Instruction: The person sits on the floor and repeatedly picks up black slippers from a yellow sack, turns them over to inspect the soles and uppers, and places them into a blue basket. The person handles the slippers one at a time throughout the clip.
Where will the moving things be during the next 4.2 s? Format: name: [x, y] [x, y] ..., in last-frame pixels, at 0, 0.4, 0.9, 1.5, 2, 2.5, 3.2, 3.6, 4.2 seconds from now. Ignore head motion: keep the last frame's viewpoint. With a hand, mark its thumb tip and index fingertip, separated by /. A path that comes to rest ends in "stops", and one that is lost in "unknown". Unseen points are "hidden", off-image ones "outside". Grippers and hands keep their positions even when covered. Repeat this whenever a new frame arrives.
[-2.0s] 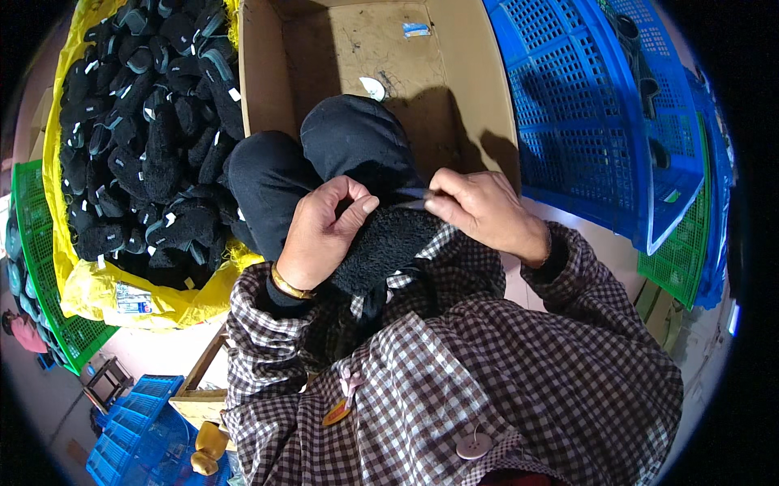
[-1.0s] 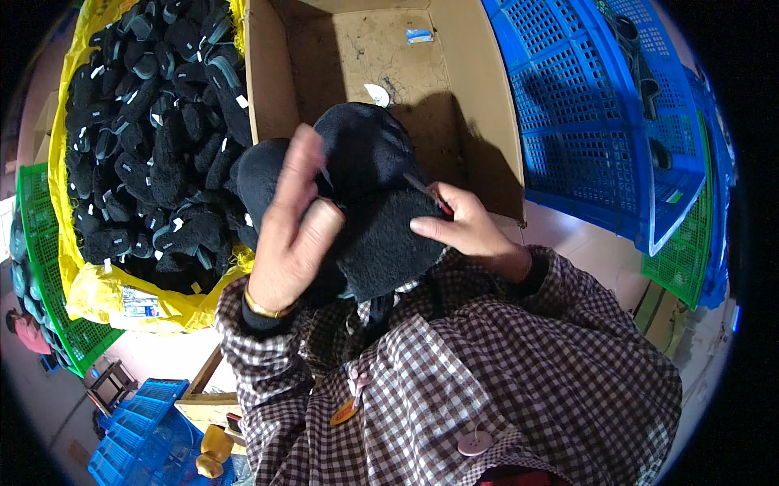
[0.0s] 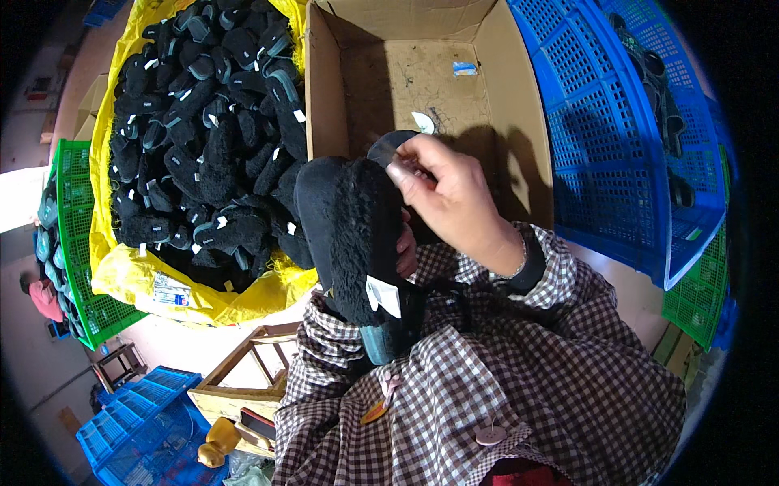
black fleece slipper with green plaid upper: [368, 249] [370, 251] [380, 250] [384, 246] [385, 247] [399, 231] [453, 190] [425, 218] [405, 235]
small thread snips with red handle: [408, 168] [421, 208] [403, 234] [430, 197] [403, 214] [486, 141] [529, 180] [465, 237] [432, 250]
left hand: [361, 205]/[411, 213] [365, 216]/[404, 214] [380, 232]/[407, 221] [384, 216]/[407, 206] [390, 220]/[416, 214] [359, 184]/[392, 186] [415, 200]/[409, 200] [405, 223]/[411, 216] [392, 216]/[383, 224]
right hand: [389, 177]/[399, 164] [388, 232]/[403, 195] [387, 233]/[393, 213] [416, 220]/[428, 198] [392, 235]/[418, 211] [500, 143]/[473, 167] [491, 201]/[500, 172] [446, 259]/[459, 215] [413, 273]/[427, 242]

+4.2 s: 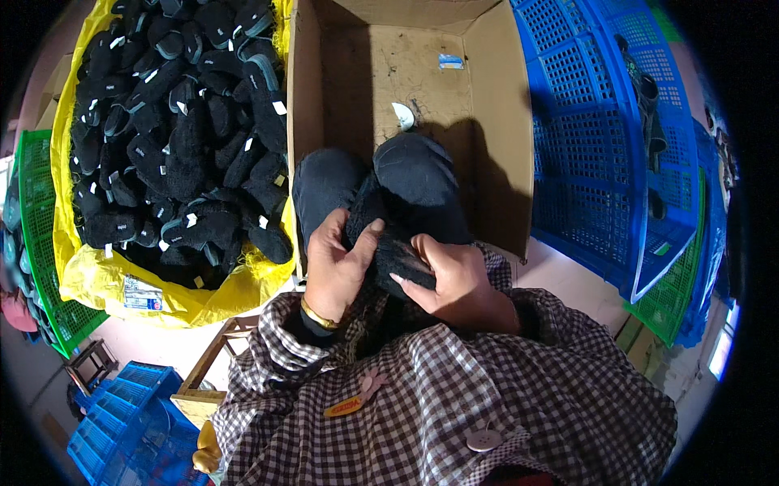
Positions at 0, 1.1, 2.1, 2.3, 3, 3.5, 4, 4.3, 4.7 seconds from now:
black fleece slipper with green plaid upper: [387, 243] [379, 247] [381, 235] [369, 225] [360, 230] [356, 233] [350, 239] [345, 234] [337, 233]
small thread snips with red handle: [414, 258] [397, 203] [408, 208] [388, 194] [377, 195] hidden hidden hidden [360, 212]
left hand: [375, 225]/[365, 231] [377, 292]/[359, 259] [381, 276]/[361, 262] [376, 256]/[352, 247] [382, 259]/[368, 264] [371, 261]/[328, 257] [364, 271]/[336, 263] [376, 259]/[347, 256] [377, 269]/[322, 252]
right hand: [394, 279]/[408, 250] [374, 239]/[372, 226] [394, 265]/[379, 228] [380, 251]/[367, 216] [367, 242]/[356, 211] [379, 262]/[371, 218] [366, 256]/[379, 237] [357, 246]/[354, 216] [353, 231]/[357, 216]

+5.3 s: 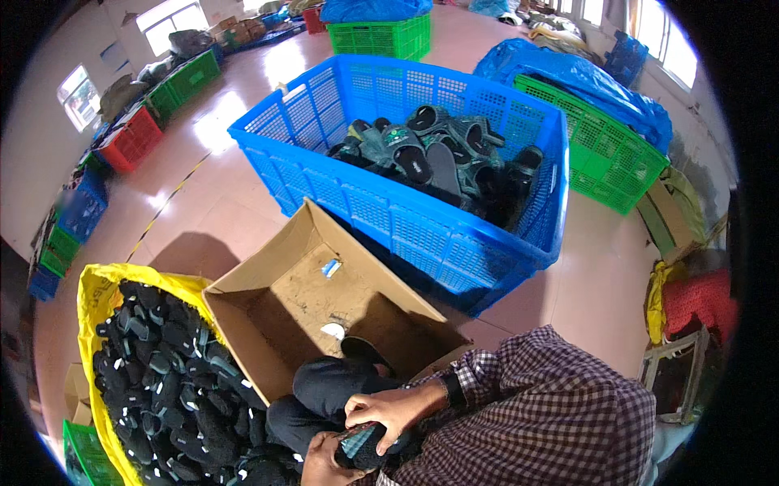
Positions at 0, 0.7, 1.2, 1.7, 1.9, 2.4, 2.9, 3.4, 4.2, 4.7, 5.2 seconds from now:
black fleece slipper with green plaid upper: [362, 445] [366, 433] [361, 423] [360, 423] [357, 416] [328, 415] [335, 421] [353, 416] [349, 413] [355, 419] [357, 418]
small thread snips with red handle: [339, 420] [357, 422] [355, 411] [354, 400] [350, 393] [334, 417] [363, 437] [352, 373] [340, 373] [345, 378] [347, 374]
left hand: [366, 470]/[348, 437] [356, 453]/[344, 432] [344, 434]/[332, 424] [355, 441]/[332, 422] [348, 431]/[327, 419] [307, 410]/[295, 409] [324, 424]/[309, 417] [348, 444]/[342, 438] [369, 407]/[359, 386] [377, 419]/[366, 399] [375, 415]/[365, 394]
right hand: [383, 453]/[350, 428] [388, 438]/[356, 414] [368, 418]/[344, 399] [372, 415]/[346, 395] [360, 406]/[339, 388] [340, 415]/[329, 405] [362, 439]/[352, 425] [338, 388]/[355, 383] [343, 379]/[346, 381] [344, 387]/[351, 385] [346, 383]/[354, 382]

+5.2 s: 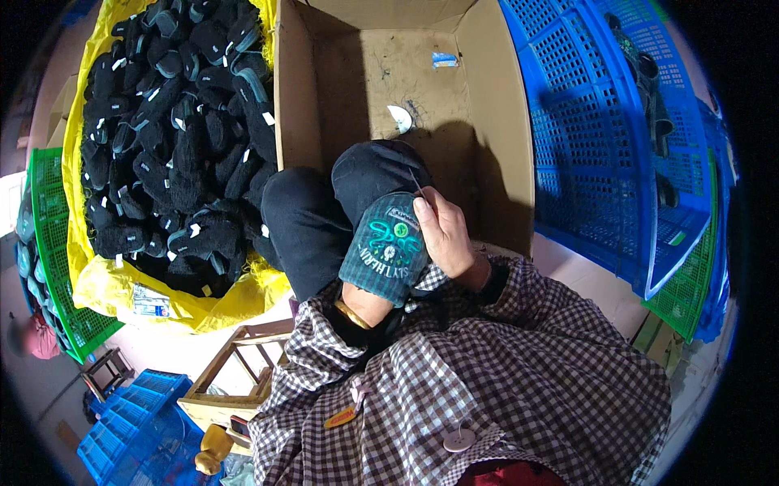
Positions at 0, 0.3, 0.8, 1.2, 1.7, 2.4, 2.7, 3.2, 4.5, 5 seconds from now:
black fleece slipper with green plaid upper: [387, 248] [391, 255] [389, 251] [386, 236] [398, 235] [400, 243] [395, 245] [408, 249] [395, 262] [396, 255]
small thread snips with red handle: [420, 187] [421, 191] [422, 190] [424, 184] [425, 165] [422, 173] [426, 182] [436, 185] [467, 179] [482, 172]
left hand: [409, 258]/[416, 225] [411, 270]/[420, 236] [401, 277]/[411, 246] [405, 247]/[411, 213] [422, 256]/[439, 214] [423, 255]/[431, 223] [411, 266]/[417, 236] [408, 296]/[420, 278] [329, 270]/[334, 262] [300, 260]/[333, 246]
right hand: [414, 198]/[416, 201] [416, 201]/[416, 207] [412, 202]/[417, 204] [415, 195]/[417, 194] [425, 177]/[421, 192] [422, 185]/[423, 197] [417, 193]/[422, 198] [414, 207]/[418, 207] [454, 189]/[452, 206] [462, 176]/[460, 197]

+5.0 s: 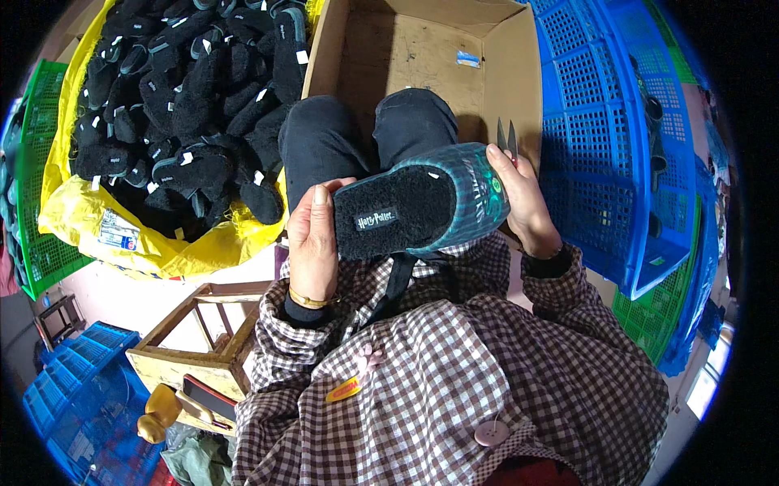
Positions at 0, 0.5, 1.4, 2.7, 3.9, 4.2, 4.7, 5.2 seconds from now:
black fleece slipper with green plaid upper: [416, 204] [630, 113] hidden hidden hidden hidden hidden hidden
black fleece slipper with green plaid upper: [197, 169] [197, 169] [196, 173] [422, 234] [416, 231] [418, 226] [347, 206] [368, 201]
small thread snips with red handle: [508, 145] [512, 151] [519, 164] [466, 206] [479, 176] [468, 201] [449, 143] [461, 100]
left hand: [317, 186]/[351, 182] [292, 199]/[313, 191] [204, 178]/[200, 151] [425, 236]/[419, 202] [368, 145]/[378, 139] [423, 244]/[409, 165] [312, 153]/[371, 151] [336, 149]/[376, 149]
right hand: [488, 145]/[482, 164] [634, 164]/[625, 142] [492, 161]/[484, 174] [448, 246]/[436, 204] [464, 207]/[472, 186] [444, 219]/[444, 194] [411, 176]/[427, 143] [444, 113]/[432, 124]

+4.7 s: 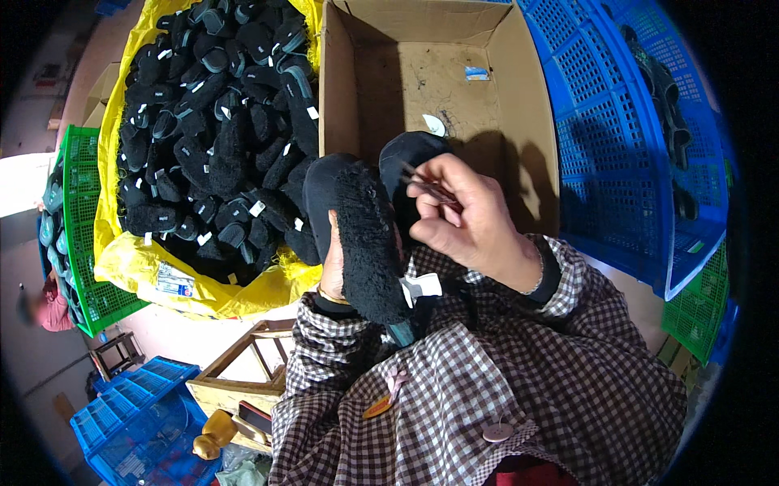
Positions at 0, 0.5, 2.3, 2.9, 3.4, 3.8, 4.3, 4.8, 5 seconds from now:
black fleece slipper with green plaid upper: [370, 249] [388, 242] [408, 232] [397, 237] [392, 237] [398, 232] [416, 228] [398, 219] [398, 226]
small thread snips with red handle: [435, 191] [447, 141] [431, 228] [415, 197] [412, 194] [414, 202] [410, 190] [407, 176] [410, 191]
left hand: [331, 208]/[383, 198] [351, 203]/[388, 194] [390, 236]/[375, 229] [392, 287]/[374, 240] [396, 283]/[369, 248] [399, 280]/[381, 260] [421, 275]/[395, 255] [402, 258]/[376, 252] [405, 273]/[374, 262]
right hand: [402, 228]/[418, 192] [431, 158]/[427, 168] [412, 262]/[419, 225] [393, 230]/[384, 216] [385, 229]/[388, 212] [399, 243]/[398, 218] [431, 264]/[409, 230] [398, 236]/[386, 205] [396, 243]/[384, 212]

